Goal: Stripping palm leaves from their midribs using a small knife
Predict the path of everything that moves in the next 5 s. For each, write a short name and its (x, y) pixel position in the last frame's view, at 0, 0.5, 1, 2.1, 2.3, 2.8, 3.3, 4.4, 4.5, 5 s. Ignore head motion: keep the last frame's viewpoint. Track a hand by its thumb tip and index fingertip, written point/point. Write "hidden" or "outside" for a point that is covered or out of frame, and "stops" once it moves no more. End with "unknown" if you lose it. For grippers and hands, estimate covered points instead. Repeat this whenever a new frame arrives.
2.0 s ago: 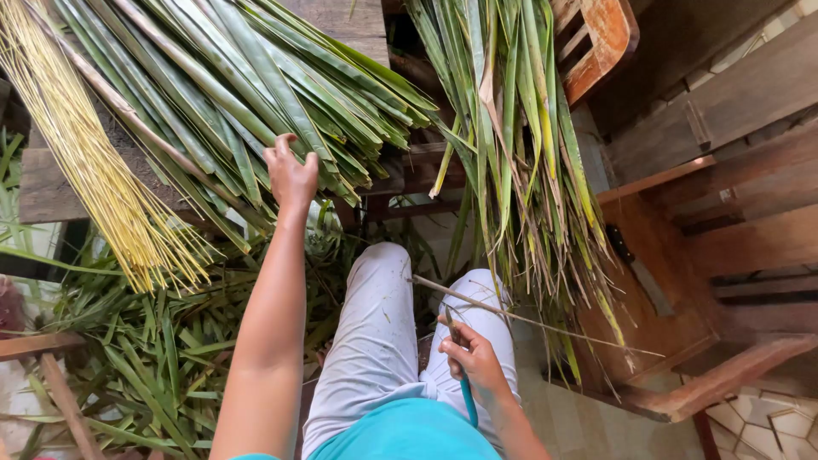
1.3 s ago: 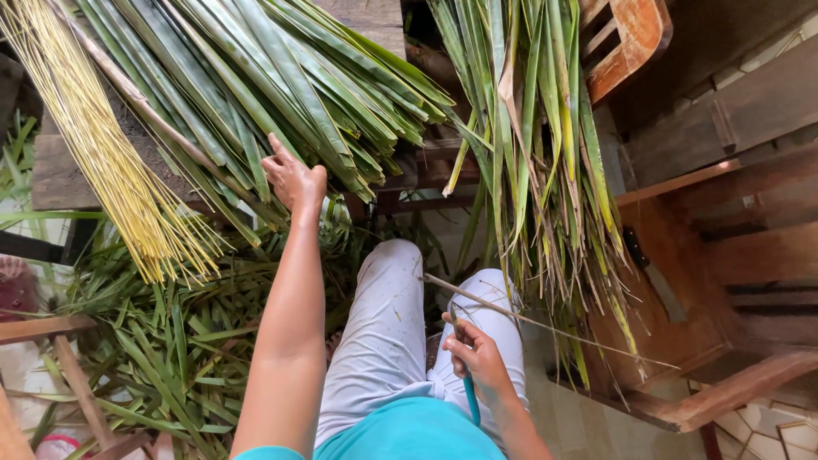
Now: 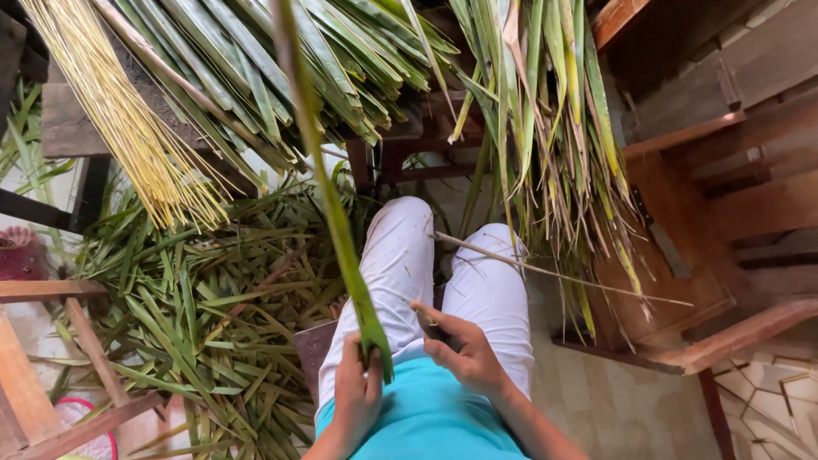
small knife with teal handle: (437, 333) (435, 323) (439, 329) (461, 339) (481, 316) (471, 330) (457, 327) (477, 295) (468, 301) (488, 293)
long green palm leaflet with midrib: (332, 211) (552, 219) (566, 216) (525, 194) (517, 207) (507, 202) (486, 215) (464, 239) (466, 230) (451, 249)
left hand: (376, 352)/(377, 343) (414, 323)/(422, 303) (426, 313)/(430, 322) (429, 324)/(436, 325) (409, 343)/(421, 337) (398, 326)/(434, 293) (399, 314)/(426, 283) (366, 318)/(376, 292) (377, 311)/(375, 281) (365, 321)/(375, 313)
right hand: (427, 349)/(413, 308) (431, 335)/(427, 283) (437, 333)/(423, 307) (450, 317)/(444, 288) (480, 289)/(483, 257) (463, 294)/(462, 263) (449, 293)/(446, 260) (477, 261)/(482, 228) (464, 266)/(468, 235) (494, 250)/(498, 221)

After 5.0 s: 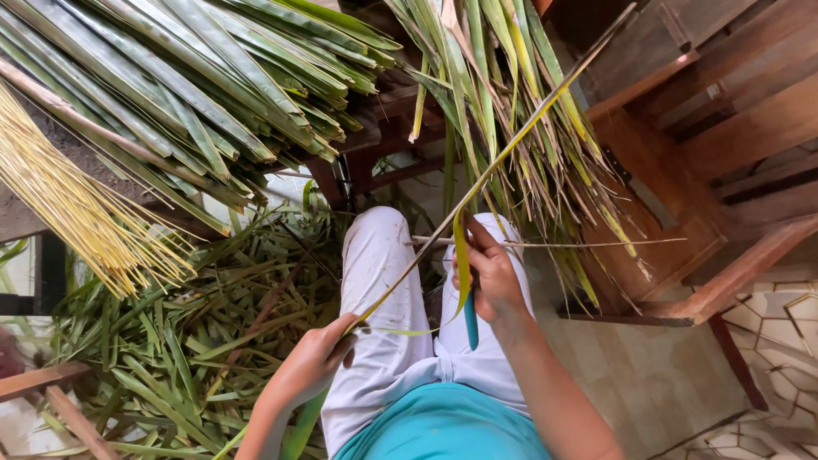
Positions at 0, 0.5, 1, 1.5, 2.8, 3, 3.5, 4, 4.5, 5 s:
small knife with teal handle: (468, 289) (441, 313) (442, 314) (469, 280) (454, 294) (422, 327) (426, 317) (450, 297) (435, 343) (435, 337)
long green palm leaflet with midrib: (422, 253) (426, 246) (421, 250) (414, 262) (318, 278) (372, 265) (393, 259) (403, 270) (408, 283) (412, 278)
left hand: (350, 346)/(359, 336) (416, 369)/(404, 258) (421, 315)/(413, 262) (358, 336)/(377, 315) (327, 300)/(324, 290) (367, 294)/(368, 269) (389, 289)/(398, 281) (389, 299)/(404, 309) (398, 298)/(393, 309) (400, 300)/(400, 300)
right hand: (464, 245)/(462, 214) (435, 274)/(442, 237) (430, 279)/(430, 242) (461, 246)/(462, 206) (446, 259)/(444, 219) (403, 302)/(401, 252) (409, 291)/(398, 250) (439, 270)/(427, 227) (417, 319)/(401, 275) (418, 304)/(408, 276)

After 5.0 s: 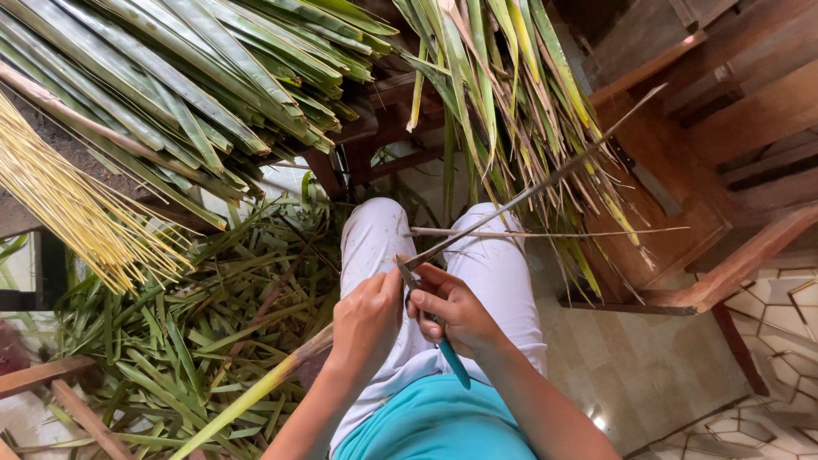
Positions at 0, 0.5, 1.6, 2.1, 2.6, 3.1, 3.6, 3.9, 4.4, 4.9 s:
small knife with teal handle: (432, 325) (438, 328) (445, 333) (442, 323) (460, 295) (455, 305) (496, 237) (498, 222) (458, 285) (446, 312)
long green palm leaflet with midrib: (409, 266) (413, 271) (425, 272) (432, 270) (406, 284) (408, 291) (351, 299) (336, 258) (407, 260) (412, 274)
left hand: (396, 288)/(397, 288) (400, 286)/(403, 272) (408, 288)/(417, 275) (412, 285)/(418, 274) (387, 313)/(394, 300) (397, 307)/(409, 273) (326, 315)/(338, 293) (323, 286)/(336, 267) (395, 291)/(403, 263) (400, 296)/(412, 289)
right hand: (415, 292)/(405, 264) (418, 300)/(406, 269) (428, 305)/(417, 272) (427, 298)/(421, 277) (451, 264)/(443, 235) (441, 271)/(437, 260) (496, 192)/(497, 168) (479, 219)/(482, 192) (446, 258)/(444, 222) (433, 284)/(426, 252)

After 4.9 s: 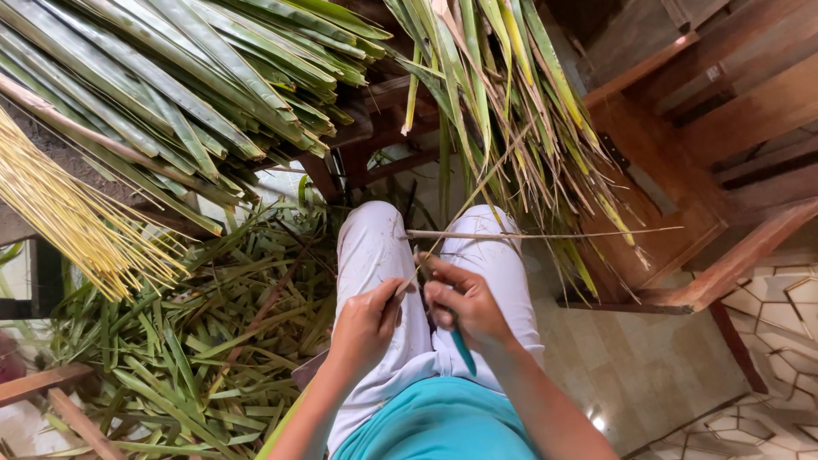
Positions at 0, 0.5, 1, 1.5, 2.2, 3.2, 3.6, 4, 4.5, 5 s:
small knife with teal handle: (446, 314) (493, 272) (476, 301) (474, 303) (473, 306) (498, 289) (447, 324) (460, 314) (467, 304) (515, 258)
long green palm leaflet with midrib: (412, 277) (392, 311) (375, 313) (369, 308) (369, 308) (395, 295) (411, 276) (416, 286) (411, 293) (356, 334)
left hand: (400, 299)/(411, 292) (378, 335)/(397, 318) (492, 449)/(524, 435) outside outside/(486, 416) (387, 310)/(397, 271) (406, 293)/(415, 272) (399, 306)/(417, 279) (395, 322)/(408, 293) (350, 363)/(364, 328)
right hand: (432, 286)/(426, 255) (486, 241)/(479, 210) (466, 276)/(459, 243) (464, 277)/(456, 243) (463, 279)/(456, 245) (493, 259)/(489, 224) (431, 297)/(428, 265) (447, 281)/(442, 249) (456, 271)/(447, 242) (509, 217)/(506, 190)

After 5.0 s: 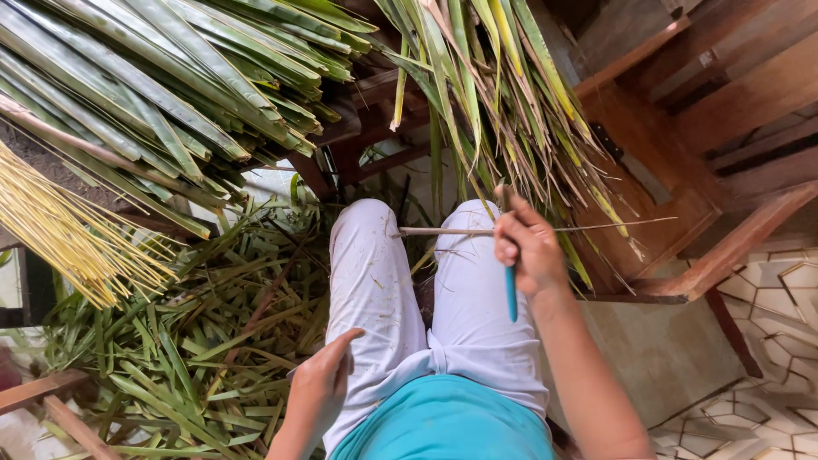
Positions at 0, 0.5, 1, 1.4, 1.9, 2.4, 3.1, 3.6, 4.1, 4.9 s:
small knife with teal handle: (509, 256) (442, 331) (510, 262) (439, 336) (442, 336) (516, 266) (434, 345) (495, 280) (467, 308) (506, 268)
long green palm leaflet with midrib: (351, 336) (385, 318) (356, 348) (401, 302) (403, 279) (362, 325) (387, 305) (357, 325) (356, 302) (356, 335)
left hand: (346, 365)/(360, 329) (383, 322)/(405, 324) (350, 353)/(374, 354) (396, 316)/(411, 304) (388, 314)/(397, 274) (342, 342)/(356, 302) (365, 318)/(375, 281) (336, 336)/(351, 302) (348, 325)/(361, 297) (347, 353)/(365, 350)
right hand: (502, 214)/(499, 187) (422, 311)/(408, 280) (502, 220)/(497, 193) (421, 313)/(409, 283) (424, 312)/(411, 276) (510, 221)/(503, 193) (413, 313)/(401, 281) (483, 242)/(474, 211) (447, 288)/(441, 239) (492, 230)/(482, 203)

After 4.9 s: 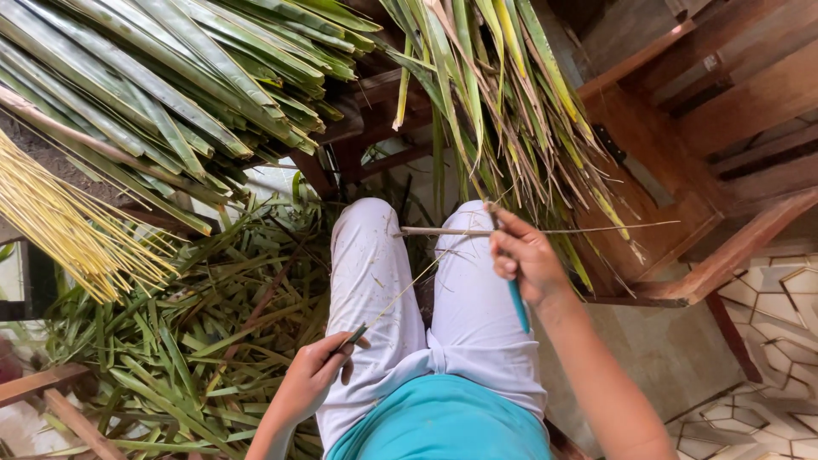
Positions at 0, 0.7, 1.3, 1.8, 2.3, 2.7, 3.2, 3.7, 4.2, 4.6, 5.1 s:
small knife with teal handle: (509, 268) (443, 328) (433, 343) (434, 336) (442, 332) (435, 336) (435, 335) (442, 338) (446, 330) (450, 335) (449, 328)
long green palm leaflet with midrib: (358, 333) (405, 277) (412, 278) (414, 273) (418, 271) (418, 268) (425, 271) (430, 275) (426, 272) (433, 275) (437, 274)
left hand: (349, 351)/(367, 349) (393, 313)/(406, 290) (397, 302)/(397, 309) (395, 305)/(398, 301) (403, 299)/(404, 290) (396, 295)/(400, 291) (397, 305)/(402, 299) (402, 296)/(407, 284) (407, 295)/(409, 287) (408, 294)/(414, 279) (412, 291)/(416, 259)
right hand: (496, 230)/(486, 203) (430, 298)/(419, 265) (413, 318)/(402, 279) (413, 309)/(401, 274) (425, 295)/(413, 259) (415, 309)/(407, 276) (415, 301)/(405, 272) (421, 297)/(416, 294) (424, 305)/(416, 295) (428, 302)/(418, 290) (430, 296)/(427, 296)

